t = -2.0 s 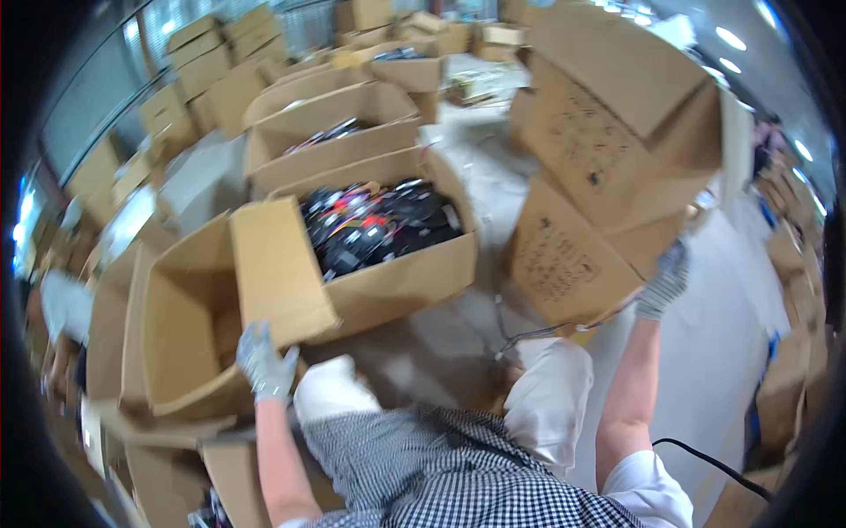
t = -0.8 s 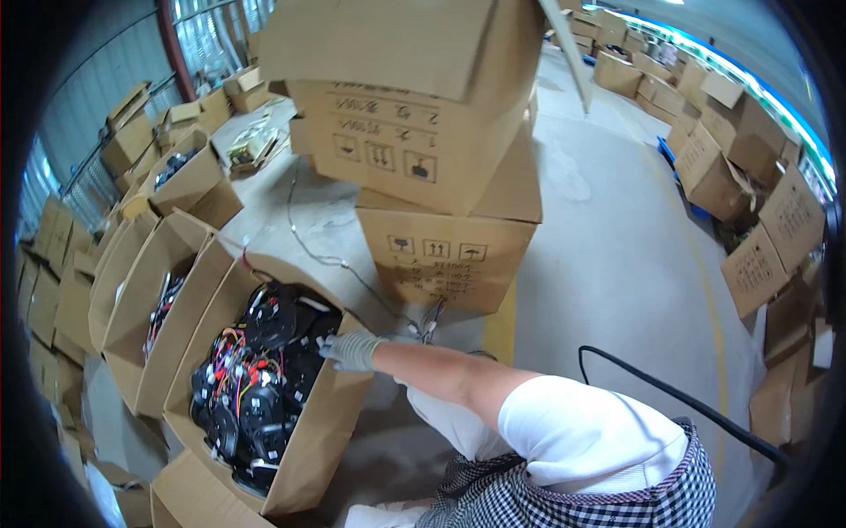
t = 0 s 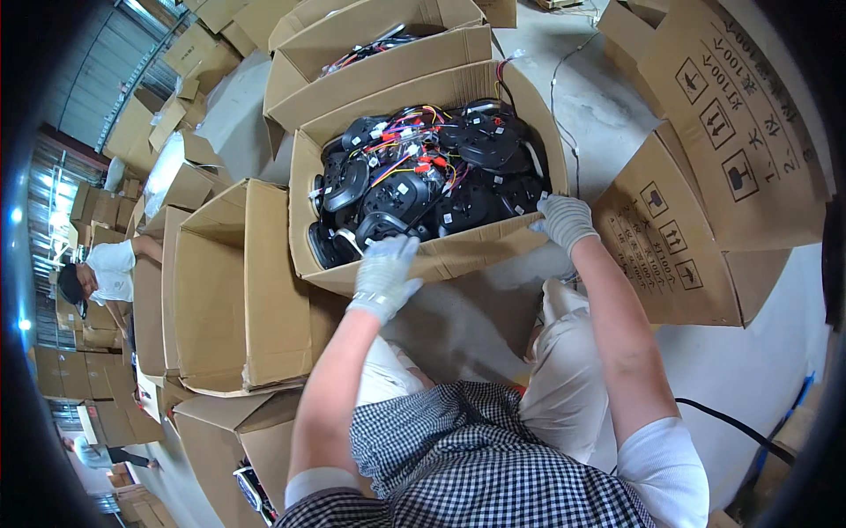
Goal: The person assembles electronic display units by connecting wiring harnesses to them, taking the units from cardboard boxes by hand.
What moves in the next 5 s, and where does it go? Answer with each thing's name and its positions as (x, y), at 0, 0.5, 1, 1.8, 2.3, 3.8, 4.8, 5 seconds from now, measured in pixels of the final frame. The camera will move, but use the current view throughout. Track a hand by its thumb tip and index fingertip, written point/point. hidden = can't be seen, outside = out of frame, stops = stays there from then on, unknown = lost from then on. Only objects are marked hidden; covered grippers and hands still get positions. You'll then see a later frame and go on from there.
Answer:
cardboard box full of display units: (423, 178) (426, 194) (434, 257) stops
test power cable with white connector: (543, 198) (528, 269) (467, 382) (502, 401) (461, 396) (475, 428) (453, 404) (454, 394)
black display unit with silver rim and wires: hidden hidden hidden (305, 281) (411, 315) (392, 332) (395, 316) (390, 320)
left hand: (418, 281)/(412, 245) (428, 315)/(419, 307) (368, 349)/(366, 344) (158, 207)/(188, 174) (366, 361)/(386, 350) (460, 427)/(465, 420) (431, 356)/(422, 332) (439, 390)/(438, 361)
right hand: (536, 226)/(544, 201) (527, 284)/(533, 282) (466, 401)/(467, 392) (505, 407)/(506, 402) (468, 403)/(469, 412) (481, 431)/(481, 426) (459, 404)/(462, 407) (458, 396)/(461, 398)

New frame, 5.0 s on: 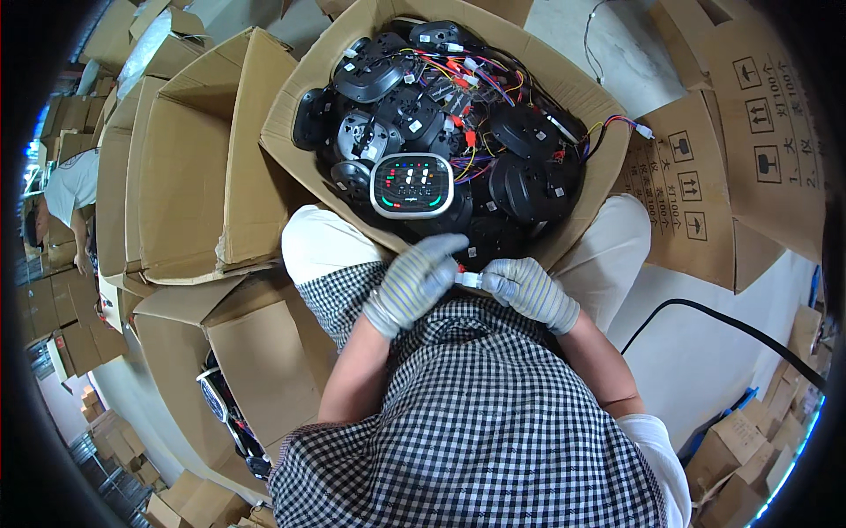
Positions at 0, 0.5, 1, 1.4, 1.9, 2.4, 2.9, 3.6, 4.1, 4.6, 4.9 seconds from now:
test power cable with white connector: (476, 280) (461, 288) (458, 300) (571, 204) (493, 149) (453, 179) (484, 265) (475, 285) (473, 268) stops
black display unit with silver rim and wires: (526, 187) (526, 187) (526, 187) (526, 187) (526, 199) (458, 139) (480, 153) (472, 156) stops
left hand: (459, 273)/(458, 241) (457, 287)/(472, 255) (468, 284)/(474, 261) (445, 252)/(451, 240) (436, 246)/(441, 234) (448, 245)/(415, 194) (460, 250)/(456, 219) (471, 298)/(456, 291) (462, 281)/(459, 291) (454, 288)/(451, 282) (458, 276)/(451, 284)
right hand: (483, 282)/(481, 285) (467, 290)/(468, 285) (459, 303)/(469, 296) (558, 221)/(553, 224) (490, 137)/(507, 149) (451, 201)/(452, 191) (494, 270)/(490, 275) (494, 283)/(499, 282) (472, 274)/(473, 278) stops

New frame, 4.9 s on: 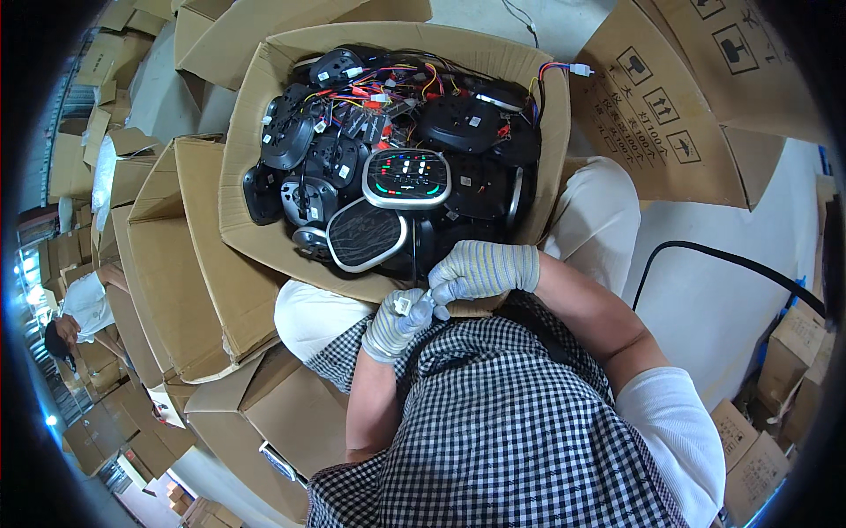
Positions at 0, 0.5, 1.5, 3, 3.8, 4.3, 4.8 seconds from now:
test power cable with white connector: (438, 294) (423, 293) (302, 101) (383, 283) (439, 279) (445, 276) (432, 276)
black display unit with silver rim and wires: (366, 235) (360, 237) (330, 249) (348, 242) (354, 237) (360, 235) (349, 239)
black display unit with silver rim and wires: (407, 178) (408, 177) (381, 200) (416, 188) (422, 187) (425, 187) (417, 192)
black display unit with silver rim and wires: hidden hidden (295, 169) (350, 197) (355, 186) (359, 185) (350, 190)
left hand: (433, 306)/(435, 311) (426, 301)/(437, 306) (351, 297)/(384, 273) (403, 280)/(389, 251) (442, 297)/(439, 280) (446, 297)/(445, 278) (423, 304)/(439, 282)
right hand: (442, 302)/(441, 303) (428, 299)/(436, 300) (302, 119)/(304, 126) (389, 269)/(413, 289) (439, 272)/(457, 287) (445, 266)/(459, 280) (429, 266)/(448, 285)

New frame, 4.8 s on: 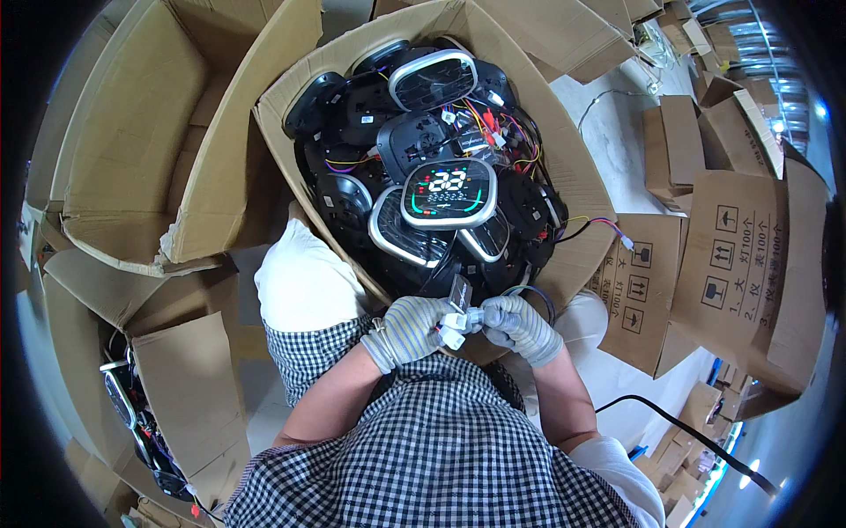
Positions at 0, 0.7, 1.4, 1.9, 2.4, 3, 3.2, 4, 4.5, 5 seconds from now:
test power cable with white connector: (476, 317) (483, 133) (564, 188) (528, 340) (471, 232) (494, 273) (480, 311) (429, 321) (428, 320) (418, 316)
black display unit with silver rim and wires: (407, 231) (409, 236) (403, 245) (411, 241) (412, 232) (425, 239) (421, 243) (414, 235) (392, 225) (390, 224)
black display unit with silver rim and wires: (485, 238) (495, 252) (491, 248) hidden hidden hidden hidden hidden hidden hidden
black display unit with silver rim and wires: (449, 194) (453, 212) (442, 206) (448, 203) (454, 192) (426, 186) (428, 187) (425, 181) (406, 172) (402, 170)
black display unit with silver rim and wires: (415, 143) (415, 143) (488, 162) (478, 314) (509, 178) (501, 227) (499, 227) (467, 215) (439, 209) (439, 207)
left hand: (467, 338)/(460, 320) (436, 367)/(449, 352) (467, 318)/(481, 303) (460, 339)/(473, 320) (403, 291)/(407, 264) (403, 279)/(400, 250) (421, 290)/(422, 263) (406, 324)/(409, 311) (375, 314)/(378, 301) (378, 315)/(374, 301)
right hand: (491, 310)/(477, 330) (496, 123)/(490, 123) (575, 197)/(546, 194) (533, 348)/(514, 349) (471, 258)/(461, 242) (490, 287)/(481, 285) (498, 318)/(473, 333) (437, 327)/(420, 336) (430, 323)/(415, 335) (424, 317)/(412, 334)

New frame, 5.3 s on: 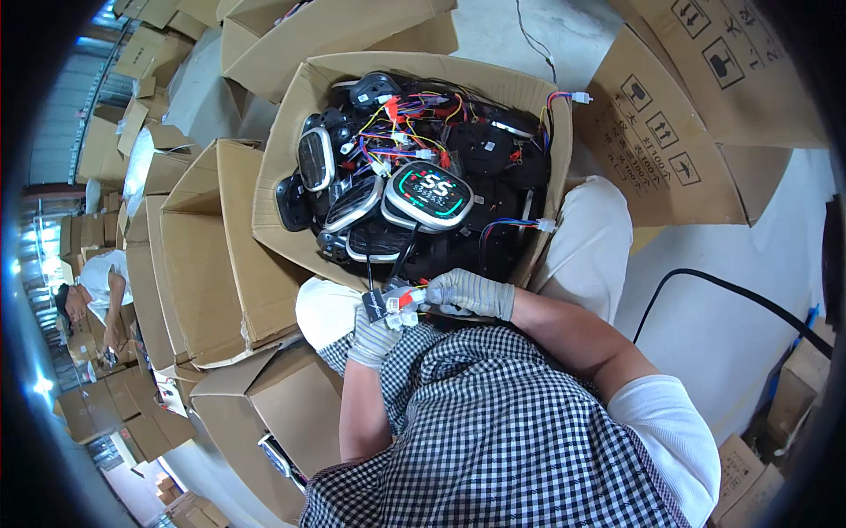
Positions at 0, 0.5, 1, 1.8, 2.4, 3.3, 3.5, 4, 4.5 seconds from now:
test power cable with white connector: (422, 294) (431, 289) (478, 271) (489, 266) (487, 248) (747, 133) (775, 187) (786, 247) (707, 209)
black display unit with silver rim and wires: (377, 243) (376, 240) (356, 271) (227, 303) hidden hidden hidden hidden hidden
black display unit with silver rim and wires: hidden hidden (370, 272) (227, 303) hidden hidden hidden hidden hidden
black display unit with silver rim and wires: (354, 202) (353, 203) (347, 263) (224, 305) hidden hidden hidden hidden hidden
black display unit with silver rim and wires: (430, 193) (433, 191) (372, 239) (230, 301) hidden hidden hidden hidden hidden
left hand: (407, 306)/(405, 294) (419, 295)/(421, 281) (263, 197)/(268, 195) (217, 294)/(212, 288) (256, 306)/(251, 310) (274, 431)/(263, 418) (240, 437)/(221, 428) outside (251, 397)/(229, 384)
right hand: (425, 296)/(429, 311) (435, 289)/(437, 300) (472, 272)/(492, 269) (480, 267)/(500, 263) (492, 248)/(501, 245) (756, 146)/(749, 123) (808, 174)/(801, 151) unknown

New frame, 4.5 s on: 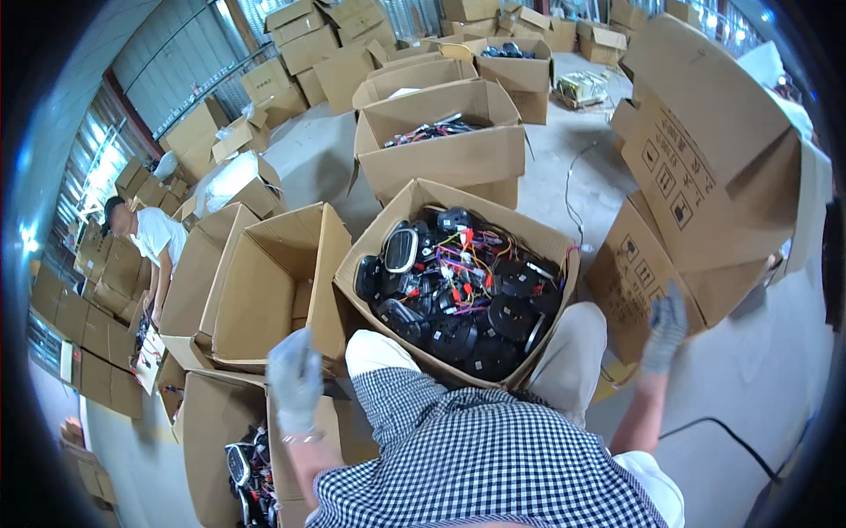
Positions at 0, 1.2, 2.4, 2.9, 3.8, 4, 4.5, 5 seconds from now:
test power cable with white connector: (658, 304) (613, 262) hidden hidden hidden hidden hidden hidden
left hand: (314, 353)/(308, 333) (375, 339)/(358, 332) (353, 303)/(350, 308) (354, 300)/(357, 308) (349, 272)/(343, 277) (355, 271)/(350, 276) (356, 272)/(352, 273) (361, 274)/(356, 277)
right hand: (665, 299)/(669, 283) (596, 271)/(598, 261) (553, 231)/(556, 220) (552, 240)/(558, 236) (547, 248)/(562, 239) (550, 243)/(554, 220) (559, 244)/(570, 230) (565, 244)/(574, 230)

